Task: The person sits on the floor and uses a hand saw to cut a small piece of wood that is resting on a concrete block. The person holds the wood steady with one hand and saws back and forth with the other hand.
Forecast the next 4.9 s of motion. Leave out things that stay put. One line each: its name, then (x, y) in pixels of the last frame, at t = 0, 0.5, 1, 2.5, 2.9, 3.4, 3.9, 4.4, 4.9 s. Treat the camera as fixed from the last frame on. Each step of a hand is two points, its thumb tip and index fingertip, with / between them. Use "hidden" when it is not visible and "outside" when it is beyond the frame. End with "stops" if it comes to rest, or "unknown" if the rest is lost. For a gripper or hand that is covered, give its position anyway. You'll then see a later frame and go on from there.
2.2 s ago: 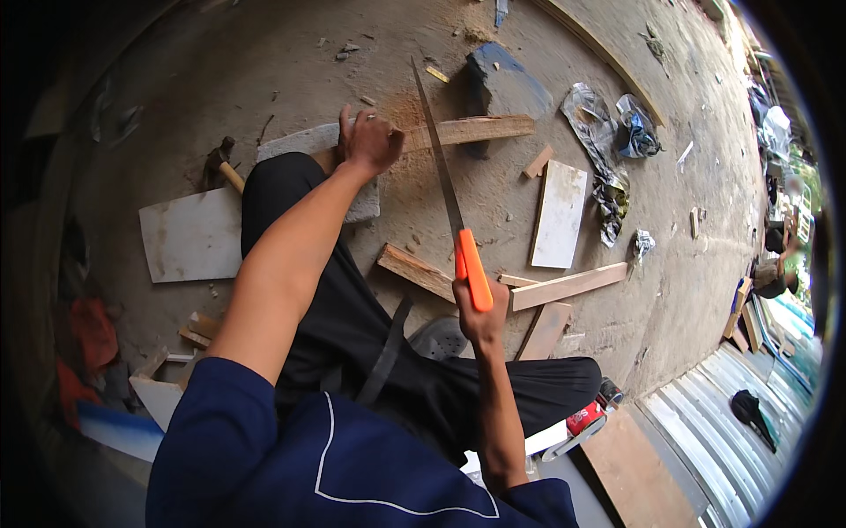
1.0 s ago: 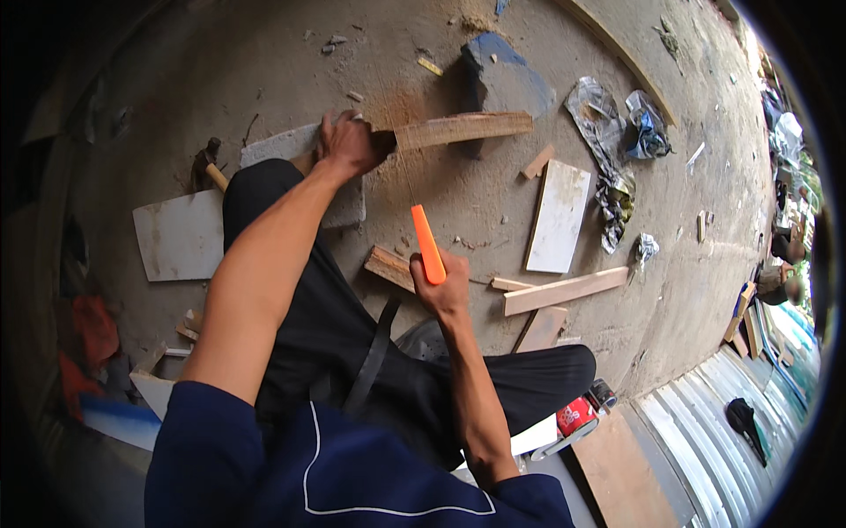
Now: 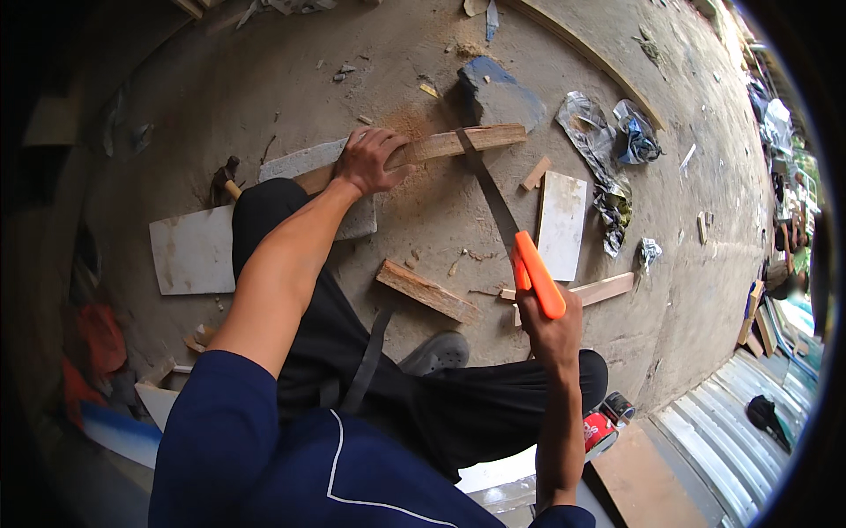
hand saw with orange handle: (510, 230) (521, 199) (494, 179) (432, 210) (418, 199) (446, 249) (434, 203) (428, 200) (422, 206)
left hand: (410, 169)/(404, 139) (406, 166)/(394, 161) (395, 171)/(378, 143) (398, 154)/(384, 155) (388, 158)/(383, 157) (398, 155)/(381, 153) (398, 155)/(383, 149) (398, 157)/(383, 155) (394, 160)/(386, 159)
right hand: (522, 293)/(530, 298) (522, 269)/(525, 275) (498, 239)/(501, 247) (439, 265)/(445, 264) (431, 271)/(434, 268) (465, 329)/(470, 330) (440, 260)/(448, 261) (434, 257)/(439, 255) (422, 263)/(428, 265)

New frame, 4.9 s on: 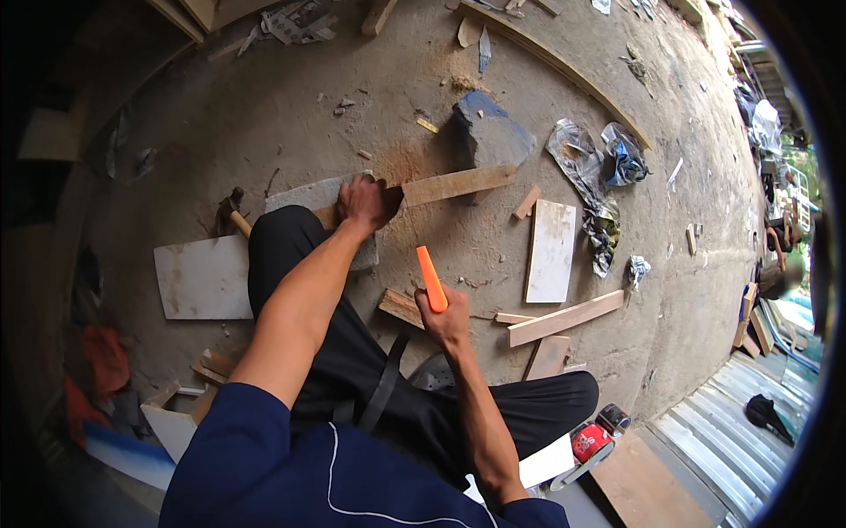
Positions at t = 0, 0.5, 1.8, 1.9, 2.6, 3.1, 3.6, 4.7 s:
hand saw with orange handle: (419, 240) (418, 237) (435, 277) (435, 285) (442, 269) (413, 201) (424, 245) (418, 224)
right hand: (420, 294)/(426, 295) (422, 288)/(430, 297) (443, 338)/(448, 338) (442, 340)/(446, 339) (452, 334)/(457, 336) (422, 254)/(423, 255) (430, 302)/(433, 305) (420, 275)/(423, 275)

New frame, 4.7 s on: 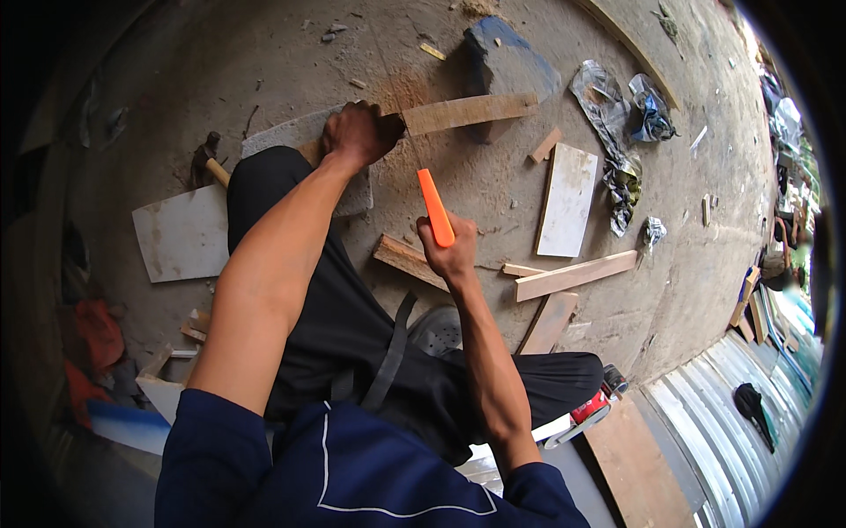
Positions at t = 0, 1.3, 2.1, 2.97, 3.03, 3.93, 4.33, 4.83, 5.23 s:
hand saw with orange handle: (420, 165) (429, 199) (434, 209) (418, 133) (416, 119) (424, 159) (429, 177) (415, 146) (411, 137)
left hand: (397, 125)/(376, 125) (389, 123)/(375, 118) (394, 119)/(373, 118) (381, 122)/(373, 114) (392, 120)/(381, 109) (385, 115)/(372, 108) (386, 109)/(371, 107) (395, 126)/(378, 113) (389, 109)/(376, 108)
right hand: (421, 225)/(425, 225) (433, 265)/(439, 268) (442, 272)/(448, 275) (437, 229)/(445, 239) (433, 190)/(442, 206) (437, 226)/(449, 240) (440, 242)/(448, 252) (418, 205)/(430, 216) (414, 198)/(426, 205)

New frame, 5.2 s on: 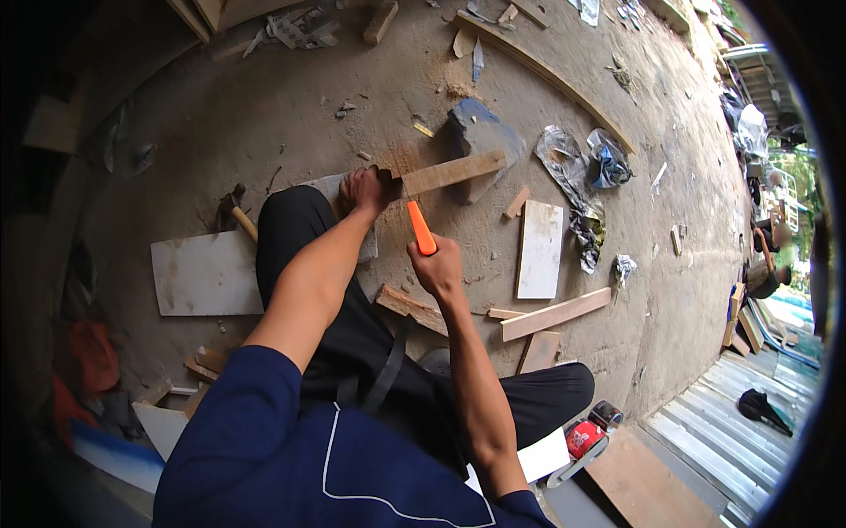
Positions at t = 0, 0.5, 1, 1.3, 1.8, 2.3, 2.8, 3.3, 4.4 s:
hand saw with orange handle: (410, 197) (414, 200) (416, 203) (415, 209) (423, 218) (433, 261) (429, 256) (431, 267) (427, 221)
long brown wooden plank: (414, 182) (419, 188) (417, 184) (416, 193) (420, 192) (427, 207) (424, 200) (419, 191) (425, 189)
left hand: (389, 179)/(378, 178) (390, 188)/(377, 185) (390, 178)/(381, 180) (388, 184)/(378, 186) (388, 184)/(380, 189) (390, 193)/(382, 198) (390, 184)/(384, 191) stops
right hand: (413, 244)/(422, 251) (424, 250)/(431, 263) (418, 248)/(428, 258) (419, 256)/(427, 267) (437, 271)/(448, 282) (449, 316)/(455, 326) (436, 312)/(444, 321) (443, 330)/(451, 339) (439, 272)/(448, 281)

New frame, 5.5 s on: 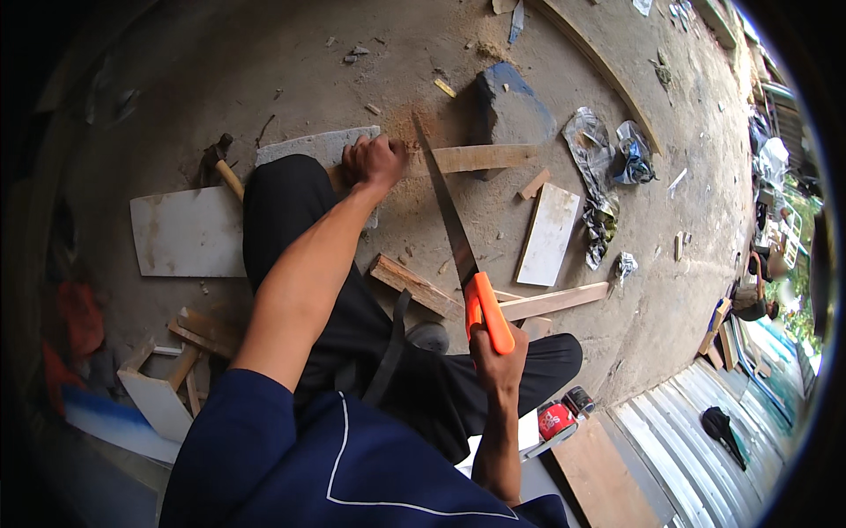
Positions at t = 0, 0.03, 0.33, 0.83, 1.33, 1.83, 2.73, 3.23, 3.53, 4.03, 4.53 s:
hand saw with orange handle: (461, 251) (465, 252) (450, 223) (440, 222) (431, 192) (434, 194) (434, 210) (439, 230) (440, 248) (433, 197) (432, 193)
right hand: (474, 330)/(477, 332) (474, 331)/(476, 333) (457, 294)/(459, 299) (446, 282)/(452, 288) (434, 261)/(440, 267) (438, 257)/(444, 265) (436, 272)/(441, 277) (443, 287)/(446, 290) (441, 313)/(445, 314) (436, 267)/(440, 272) (433, 254)/(436, 256)

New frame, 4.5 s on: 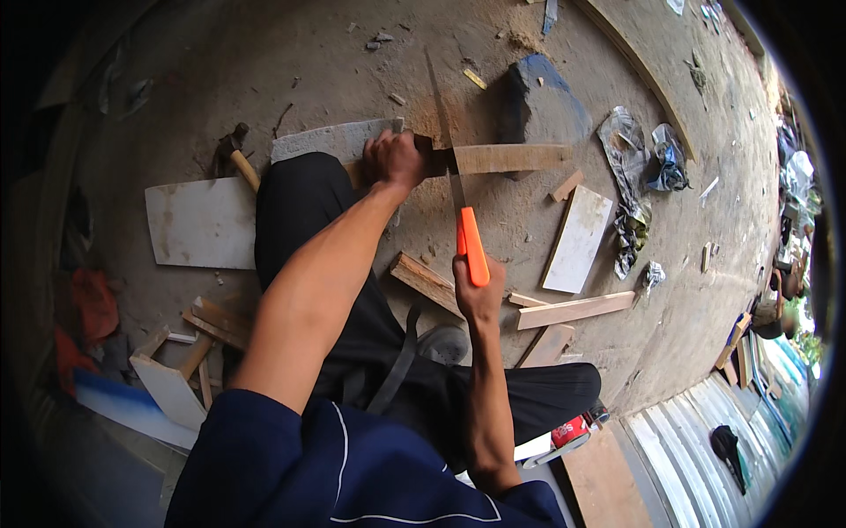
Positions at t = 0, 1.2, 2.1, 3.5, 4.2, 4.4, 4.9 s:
hand saw with orange handle: (457, 193) (459, 255) (458, 229) (507, 275) (467, 223) (443, 195) (451, 197)
long brown wooden plank: (464, 158) (462, 160) (463, 161) (480, 153) (463, 146) (449, 141) (452, 152)
left hand: (419, 142)/(411, 148) (423, 140)/(414, 147) (419, 137)/(411, 146) (452, 146)/(437, 131) (427, 127)/(412, 130) (404, 121)/(396, 133) (408, 133)/(404, 139)
right hand: (456, 259)/(459, 261) (455, 315)/(460, 319) (450, 303)/(455, 303) (490, 333)/(494, 330) (455, 282)/(459, 278) (438, 251)/(440, 249) (445, 252)/(449, 253)

